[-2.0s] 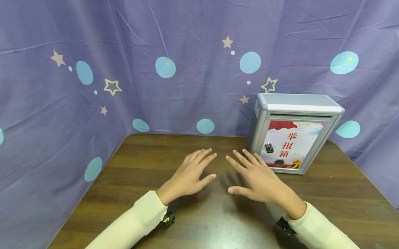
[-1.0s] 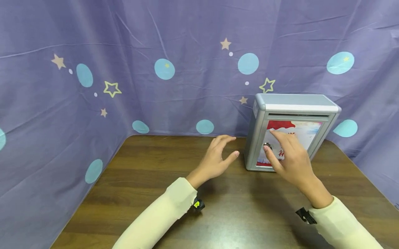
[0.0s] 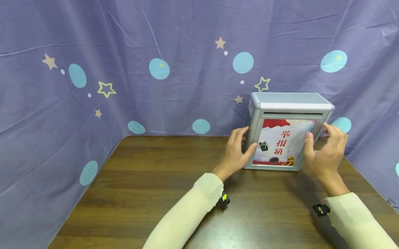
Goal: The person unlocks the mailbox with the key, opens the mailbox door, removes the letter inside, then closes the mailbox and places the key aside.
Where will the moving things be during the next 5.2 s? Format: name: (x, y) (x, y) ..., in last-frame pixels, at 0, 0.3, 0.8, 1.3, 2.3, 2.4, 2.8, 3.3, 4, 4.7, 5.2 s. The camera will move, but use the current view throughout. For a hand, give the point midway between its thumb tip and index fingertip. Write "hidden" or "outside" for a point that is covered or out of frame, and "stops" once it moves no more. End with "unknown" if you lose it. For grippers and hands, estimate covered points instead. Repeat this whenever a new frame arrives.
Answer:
silver mailbox with hinged door: (286, 131) (286, 131) (285, 131) (286, 131) (284, 131) (283, 130) (282, 125) (273, 120) (252, 117) (233, 120) (226, 121)
left hand: (248, 135) (247, 134) (247, 135) (247, 135) (245, 132) (244, 131) (241, 128) (231, 122) (213, 120) (196, 123) (190, 125)
right hand: (314, 130) (318, 129) (314, 133) (311, 135) (308, 135) (307, 134) (305, 130) (296, 123) (276, 121) (256, 123) (249, 123)

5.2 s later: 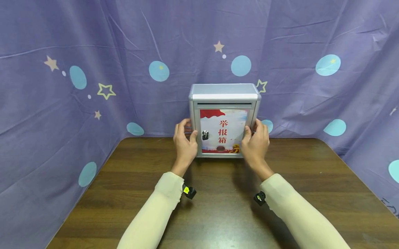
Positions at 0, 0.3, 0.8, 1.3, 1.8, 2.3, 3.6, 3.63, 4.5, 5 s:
right hand: (246, 123) (244, 124) (243, 125) (242, 125) (243, 125) (243, 128) (207, 138) (207, 138) (199, 140) (198, 142)

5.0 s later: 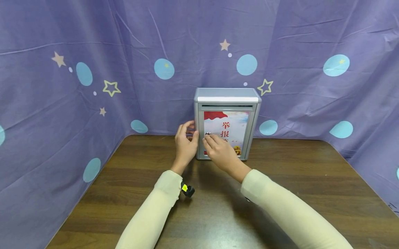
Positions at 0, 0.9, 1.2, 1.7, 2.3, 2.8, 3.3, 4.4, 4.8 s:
black-headed mailbox keys: (208, 136) (208, 136) (208, 136) (208, 136) (208, 137) (208, 136) (208, 138) (214, 148) (219, 153)
right hand: (201, 141) (201, 140) (201, 141) (201, 139) (202, 138) (202, 139) (203, 142) (211, 153) (217, 157)

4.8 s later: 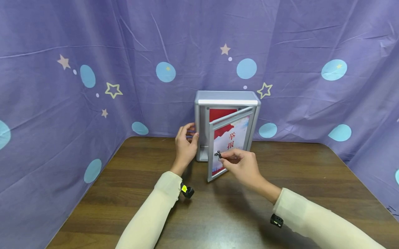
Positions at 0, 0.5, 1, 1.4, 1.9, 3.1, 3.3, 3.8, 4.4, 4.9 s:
black-headed mailbox keys: (219, 155) (227, 161) (238, 165) (246, 167) (256, 167) (273, 166) (273, 166) hidden hidden hidden
red envelope: (219, 116) (219, 116) (219, 116) (219, 116) (219, 116) (219, 116) (219, 116) (219, 116) (219, 116) (225, 135)
left hand: (192, 129) (192, 128) (191, 129) (191, 129) (191, 129) (191, 128) (194, 129) (217, 138) (216, 137) (210, 134)
right hand: (217, 158) (225, 164) (238, 168) (246, 170) (256, 170) (268, 167) stops

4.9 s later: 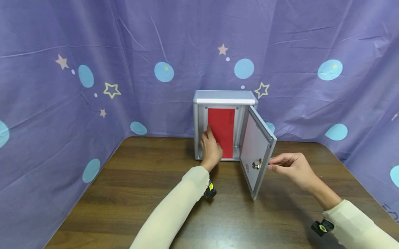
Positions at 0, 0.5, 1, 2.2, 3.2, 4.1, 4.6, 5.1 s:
red envelope: (221, 133) (224, 133) (225, 134) (220, 130) (184, 104) (162, 113) (169, 133) (172, 144)
left hand: (209, 134) (209, 133) (210, 135) (205, 136) (170, 112) (144, 109) (154, 126) (159, 136)

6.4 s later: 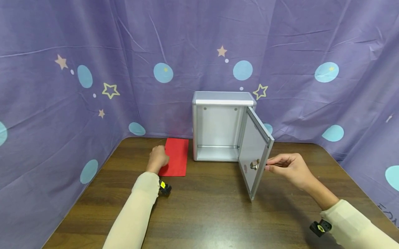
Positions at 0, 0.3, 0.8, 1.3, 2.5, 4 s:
black-headed mailbox keys: hidden (267, 165) (266, 165) (266, 165) (263, 166) (231, 163)
left hand: (160, 154) (161, 157) (164, 153) (174, 141) (189, 132) (189, 132)

